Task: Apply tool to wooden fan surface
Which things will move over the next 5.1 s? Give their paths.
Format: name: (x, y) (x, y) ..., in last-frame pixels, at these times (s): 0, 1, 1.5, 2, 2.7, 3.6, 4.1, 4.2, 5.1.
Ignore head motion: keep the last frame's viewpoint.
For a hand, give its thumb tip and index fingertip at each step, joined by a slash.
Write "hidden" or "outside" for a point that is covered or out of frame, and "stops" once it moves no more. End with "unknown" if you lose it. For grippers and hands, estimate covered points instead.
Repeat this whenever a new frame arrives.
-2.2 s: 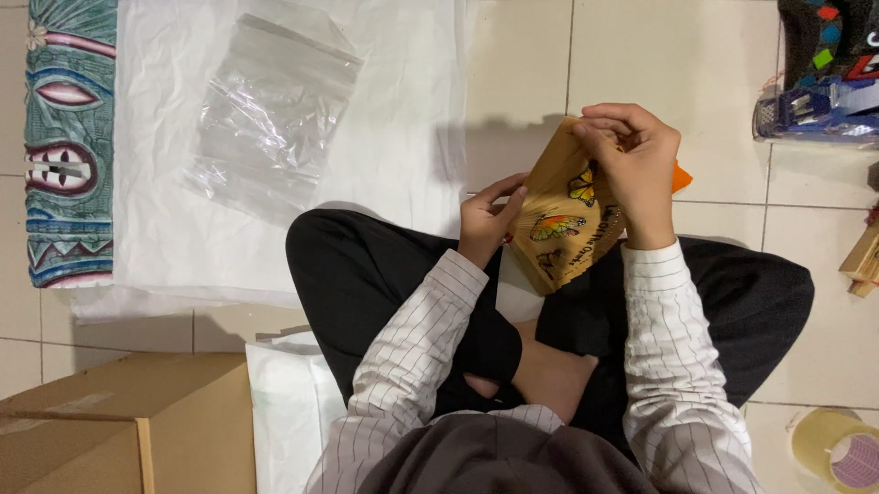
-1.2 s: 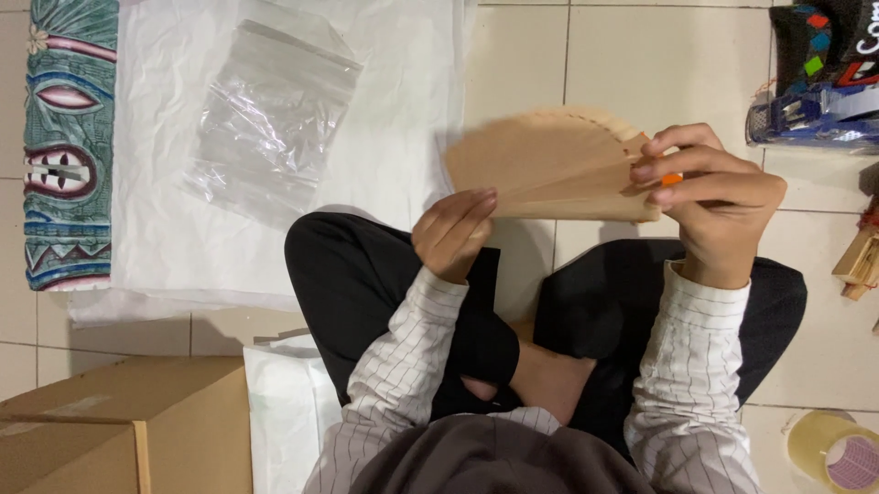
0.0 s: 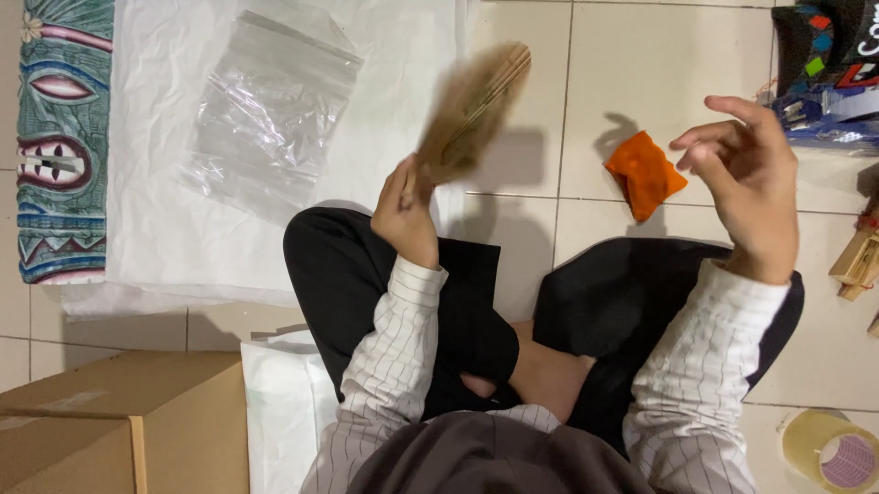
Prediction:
wooden folding fan with butterflies: (474, 113) (543, 201) (540, 212) (543, 204) (543, 204) (544, 205) (537, 211) (543, 210) (543, 200)
orange cloth: (644, 174) (642, 160) (528, 170) (603, 128) (582, 136) (576, 145) (535, 170) (541, 176) (606, 147)
left hand: (425, 173)/(417, 158) (501, 170)/(488, 153) (506, 190)/(498, 165) stops
right hand: (683, 154)/(703, 108) (643, 164)/(655, 140) (543, 178)/(523, 166) (607, 147)/(600, 126) (598, 153)/(583, 136) (586, 167)/(570, 149) (552, 194)/(534, 171) (553, 202)/(532, 182) (616, 178)/(601, 155)

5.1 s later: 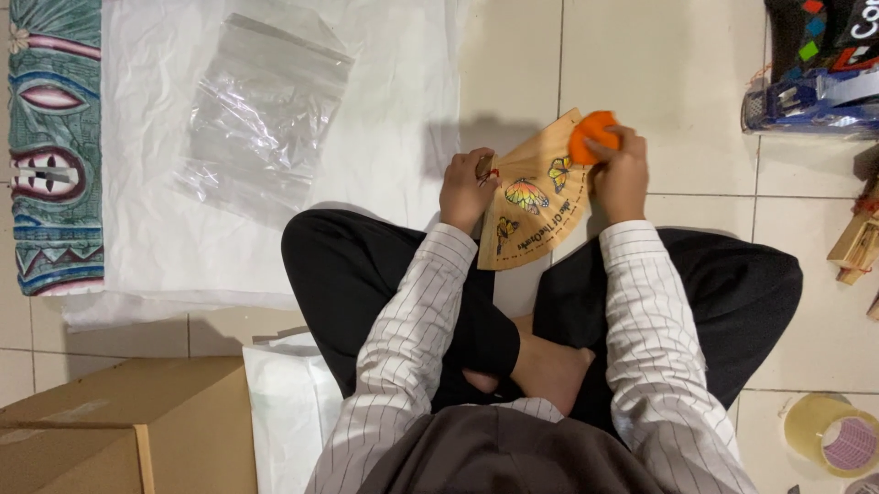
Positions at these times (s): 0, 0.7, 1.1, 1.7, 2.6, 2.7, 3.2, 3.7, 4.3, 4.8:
wooden folding fan with butterflies: (532, 192) (529, 199) (528, 179) (528, 162) (540, 187) (540, 189) (535, 189) (537, 188) (537, 195) (537, 195)
orange cloth: (593, 136) (521, 169) (612, 165) (602, 157) (602, 141) (587, 133) (563, 133) (575, 122) (536, 175) (534, 179)
left hand: (497, 182)/(490, 155) (488, 170)/(480, 151) (484, 169)/(473, 155) (503, 176)/(497, 163) (526, 209)/(513, 165) (524, 210)/(515, 165) (522, 213)/(502, 163) (521, 214)/(503, 164) (520, 169)/(509, 148) (527, 177)/(515, 141)
right hand: (605, 167)/(588, 143) (538, 185)/(513, 173) (629, 182)/(612, 164) (605, 173)/(613, 147) (602, 131)/(610, 126) (582, 134)/(588, 125) (559, 140)/(554, 137) (574, 126)/(570, 123) (546, 159)/(533, 150) (535, 191)/(529, 162)

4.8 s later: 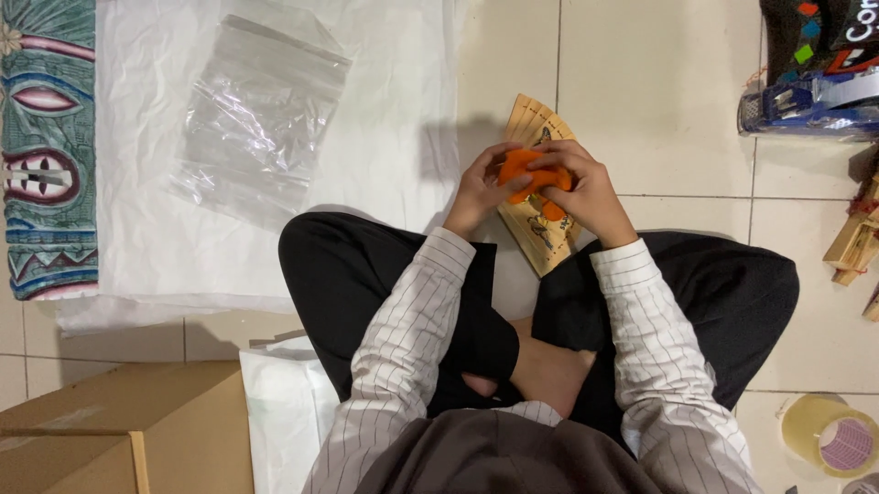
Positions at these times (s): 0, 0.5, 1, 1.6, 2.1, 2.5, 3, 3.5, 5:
orange cloth: (536, 178) (571, 142) (562, 133) (573, 132) (544, 141) (569, 137) (553, 143) (589, 135) (582, 155)
left hand: (529, 177)/(516, 141) (508, 170)/(500, 147) (514, 184)/(511, 160) (513, 187)/(518, 162) (515, 187)/(519, 162) (515, 188)/(521, 161) (517, 192)/(527, 173) (517, 190)/(525, 170) (519, 193)/(524, 186)
right hand: (537, 191)/(531, 161) (570, 140)/(577, 132) (574, 146)/(559, 127) (571, 144)/(557, 140) (549, 151)/(534, 152) (575, 151)/(558, 150) (560, 155)/(544, 156) (589, 148)/(579, 139) (584, 167)/(575, 160)

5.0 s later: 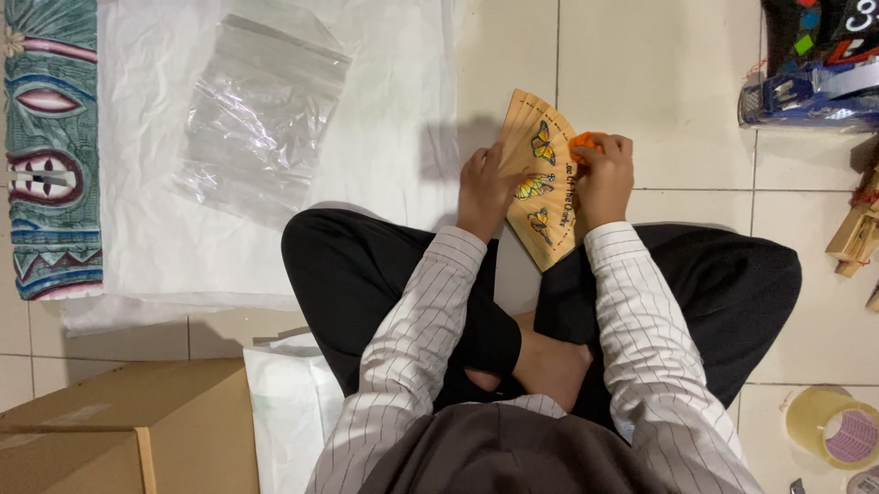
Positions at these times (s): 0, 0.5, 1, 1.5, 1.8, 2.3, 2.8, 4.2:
orange cloth: (582, 147) (580, 143) (573, 131) (573, 130) (572, 129) (573, 126) (538, 139) (552, 144)
left hand: (520, 186)/(525, 180) (517, 219)/(520, 195) (527, 225)/(523, 186) (525, 219)/(529, 205) (522, 229)/(525, 216) (503, 228)/(515, 211) (500, 190)/(514, 193) (501, 197)/(513, 200)
right hand: (584, 159)/(575, 153) (583, 157)/(573, 150) (576, 146)/(563, 135) (578, 144)/(561, 133) (578, 142)/(562, 132) (575, 138)/(561, 131) (545, 144)/(527, 150) (557, 157)/(538, 160)

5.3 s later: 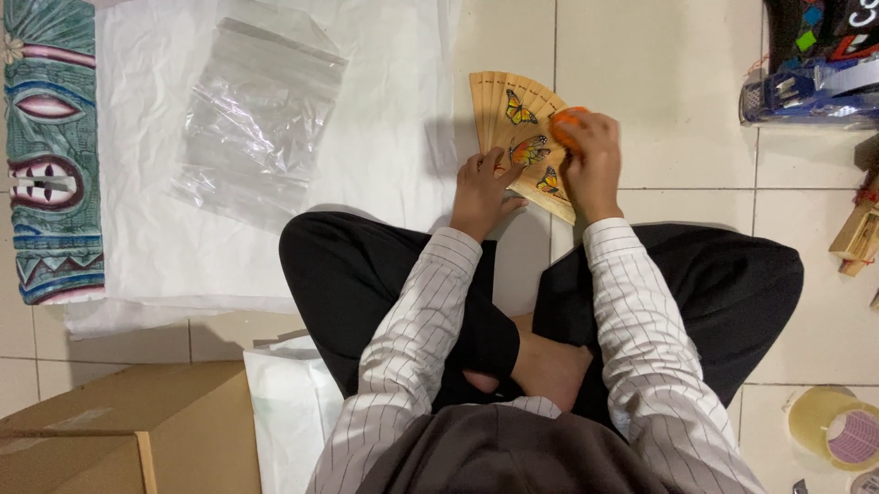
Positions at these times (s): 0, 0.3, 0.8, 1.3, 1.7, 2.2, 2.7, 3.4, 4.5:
orange cloth: (567, 128) (577, 125) (573, 127) (528, 142) (541, 138) (535, 150) (594, 131) (596, 132) (531, 145)
left hand: (524, 201)/(519, 166) (526, 200)/(519, 161) (536, 200)/(521, 156) (524, 195)/(510, 163) (521, 192)/(506, 166) (522, 191)/(507, 170) (532, 193)/(515, 171) (519, 195)/(523, 176) (516, 181)/(524, 180)
right hand: (575, 141)/(557, 128) (578, 139)/(562, 134) (568, 144)/(554, 140) (533, 150)/(517, 148) (543, 151)/(526, 152) (551, 163)/(529, 160) (601, 149)/(588, 137) (601, 149)/(587, 136) (543, 157)/(525, 159)

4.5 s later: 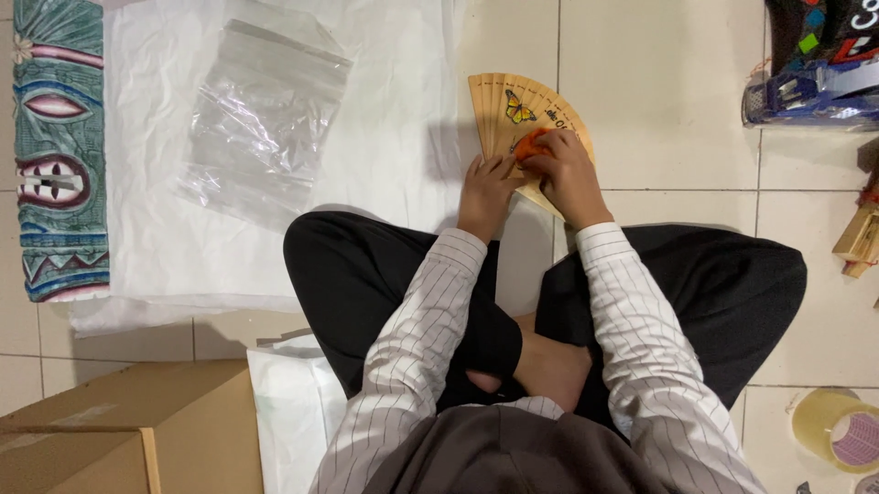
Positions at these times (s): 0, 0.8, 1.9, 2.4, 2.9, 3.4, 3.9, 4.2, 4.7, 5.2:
orange cloth: (533, 147) (528, 153) (594, 136) (611, 133) (586, 136) (555, 144) (524, 150) (577, 144) (593, 140) (587, 139)
right hand: (544, 159)/(527, 161) (536, 161)/(514, 162) (594, 146)/(584, 146) (611, 144)/(599, 136) (591, 148)/(575, 141) (563, 158)/(542, 156) (535, 170)/(517, 167) (582, 157)/(567, 154) (598, 151)/(585, 144) (592, 150)/(579, 142)

